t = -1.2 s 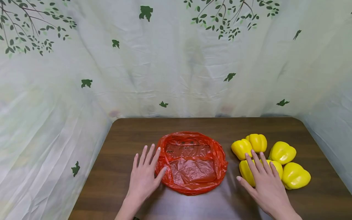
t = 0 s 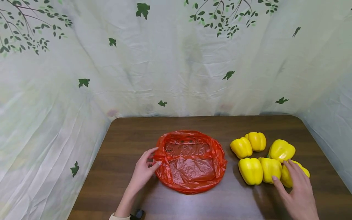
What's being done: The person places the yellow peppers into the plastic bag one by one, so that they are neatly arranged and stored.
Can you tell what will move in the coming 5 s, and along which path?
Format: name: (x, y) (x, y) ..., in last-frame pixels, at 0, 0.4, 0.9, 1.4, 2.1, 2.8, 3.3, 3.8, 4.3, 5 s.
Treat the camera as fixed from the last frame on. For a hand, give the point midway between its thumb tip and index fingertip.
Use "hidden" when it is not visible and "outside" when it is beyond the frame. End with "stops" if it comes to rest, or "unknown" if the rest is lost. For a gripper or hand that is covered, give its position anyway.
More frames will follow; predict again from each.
yellow bell pepper: (293, 174) (293, 174) (293, 174) (293, 174) (293, 174) (293, 175) (297, 175) (302, 169) (295, 161) (280, 152)
right hand: (274, 168) (283, 169) (290, 167) (297, 166) (295, 169) (295, 171) (300, 172) (308, 168) (303, 160) (285, 151)

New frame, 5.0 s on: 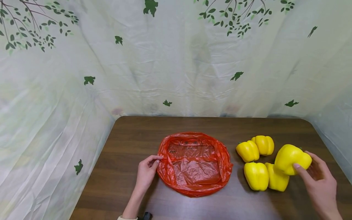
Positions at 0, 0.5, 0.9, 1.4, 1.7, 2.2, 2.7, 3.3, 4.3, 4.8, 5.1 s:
yellow bell pepper: (292, 159) (280, 156) (271, 154) (261, 153) (255, 153) (249, 152) (243, 152) (238, 149) (224, 147) (219, 145) (216, 147)
right hand: (295, 157) (282, 153) (272, 150) (262, 148) (255, 149) (247, 147) (241, 146) (235, 143) (222, 141) (216, 140) (212, 142)

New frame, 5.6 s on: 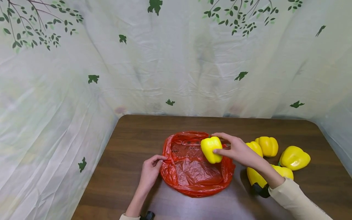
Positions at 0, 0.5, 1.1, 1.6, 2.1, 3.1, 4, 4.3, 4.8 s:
yellow bell pepper: (212, 149) (205, 150) (198, 147) (194, 148) (189, 146) (181, 147) stops
right hand: (207, 144) (200, 144) (195, 141) (190, 142) (185, 140) (178, 141) stops

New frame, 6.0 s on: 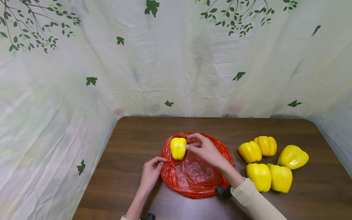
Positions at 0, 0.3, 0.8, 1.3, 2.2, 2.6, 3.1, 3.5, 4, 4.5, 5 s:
right hand: (182, 142) (183, 145) (189, 150) (195, 152) (211, 157) (217, 159) (229, 159) (237, 159) (247, 159) (255, 160) (266, 161)

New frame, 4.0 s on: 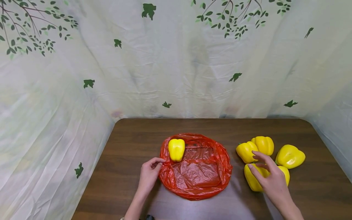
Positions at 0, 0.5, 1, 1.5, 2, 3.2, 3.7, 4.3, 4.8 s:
right hand: (245, 159) (253, 160) (263, 161) (275, 163) (284, 164) (296, 155) (293, 151) (290, 152) (290, 151)

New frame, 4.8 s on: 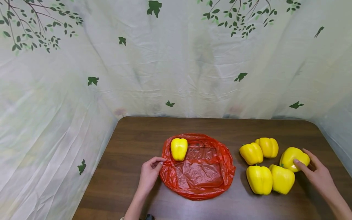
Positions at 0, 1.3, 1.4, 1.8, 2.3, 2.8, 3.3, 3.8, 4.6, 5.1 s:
yellow bell pepper: (295, 159) (300, 157) (301, 157) (305, 153) (303, 153) (301, 152) (297, 151) (292, 150) (279, 148) (271, 148)
right hand: (295, 153) (299, 154) (300, 154) (305, 151) (302, 150) (300, 149) (297, 148) (290, 147) (278, 145) (269, 144)

